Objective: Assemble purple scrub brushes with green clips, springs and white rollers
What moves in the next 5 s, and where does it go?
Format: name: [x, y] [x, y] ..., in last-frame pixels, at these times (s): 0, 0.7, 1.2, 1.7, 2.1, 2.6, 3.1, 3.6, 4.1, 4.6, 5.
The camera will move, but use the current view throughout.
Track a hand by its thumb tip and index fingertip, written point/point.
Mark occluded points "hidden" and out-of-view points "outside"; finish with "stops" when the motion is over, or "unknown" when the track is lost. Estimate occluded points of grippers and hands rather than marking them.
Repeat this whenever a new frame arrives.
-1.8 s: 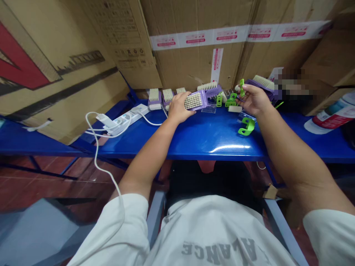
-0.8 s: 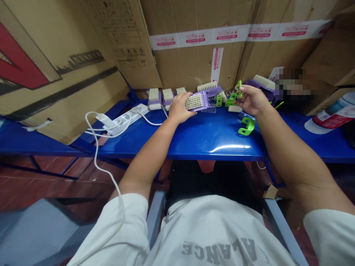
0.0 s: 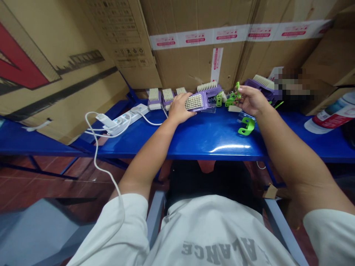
green clip with springs: [237, 91] [238, 91] [238, 91] [238, 91] [236, 92] [234, 93] [233, 94] [232, 95] [231, 96] stops
right hand: [233, 90]/[238, 89] [235, 90]/[238, 88] [234, 89]/[238, 88] [234, 90]/[237, 88] [233, 92]/[235, 89] [230, 95]/[233, 91] [229, 96]/[233, 92] [229, 97]/[232, 93] [228, 98]/[231, 93] stops

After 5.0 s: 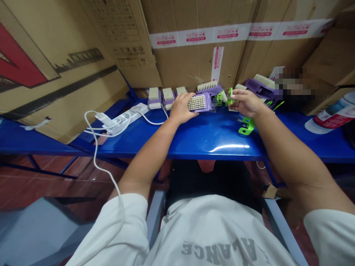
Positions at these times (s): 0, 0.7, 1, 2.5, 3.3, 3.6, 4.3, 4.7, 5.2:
green clip with springs: [230, 97] [229, 98] [228, 98] [227, 101] [226, 102] [225, 102] [224, 103] stops
right hand: [226, 99]/[231, 95] [225, 100]/[230, 96] [224, 101]/[230, 96] [223, 104]/[228, 98] [222, 105]/[227, 99] [221, 105]/[227, 99] [220, 107]/[225, 100] [219, 108]/[225, 101] [218, 110]/[223, 103]

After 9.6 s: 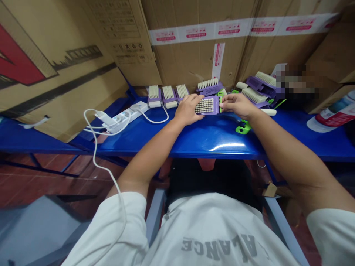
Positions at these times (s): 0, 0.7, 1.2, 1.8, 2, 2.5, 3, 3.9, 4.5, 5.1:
right hand: [215, 108]/[221, 103] [215, 110]/[220, 104] [214, 101]/[219, 101] [214, 104]/[220, 103] [215, 105]/[221, 103] [215, 104]/[221, 102] [213, 102]/[224, 101] [221, 86]/[220, 102] stops

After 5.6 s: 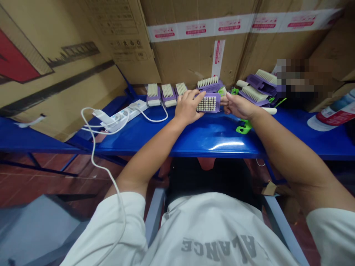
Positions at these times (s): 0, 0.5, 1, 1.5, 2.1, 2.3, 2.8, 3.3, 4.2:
purple scrub brush: [208, 103] [211, 101] [210, 99] [206, 97] [209, 100] [210, 101] [206, 97] [201, 95] [199, 92]
left hand: [200, 113]/[206, 93] [206, 114]/[209, 90] [204, 110]/[207, 90] [199, 107]/[201, 87] [203, 111]/[208, 87] [202, 111]/[207, 90] [203, 109]/[201, 87] [201, 106]/[197, 85] [198, 103]/[194, 83]
right hand: [219, 89]/[211, 99] [232, 83]/[209, 102] [240, 80]/[208, 103] [235, 72]/[214, 98] [232, 80]/[210, 98] [233, 80]/[209, 100] [238, 73]/[218, 95] [246, 74]/[244, 75] [236, 106]/[230, 103]

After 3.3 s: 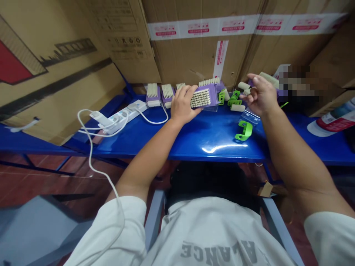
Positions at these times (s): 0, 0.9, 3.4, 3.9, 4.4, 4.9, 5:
purple scrub brush: [202, 97] [200, 95] [211, 108] [206, 103] [203, 101] stops
white roller: [238, 108] [234, 107] [237, 113] [237, 113] [234, 88] [222, 95] [221, 98]
left hand: [201, 108]/[198, 87] [199, 106]/[195, 85] [203, 115]/[207, 96] [200, 113]/[202, 93] [198, 111]/[199, 90] stops
right hand: [249, 78]/[246, 78] [237, 109]/[231, 106] unknown

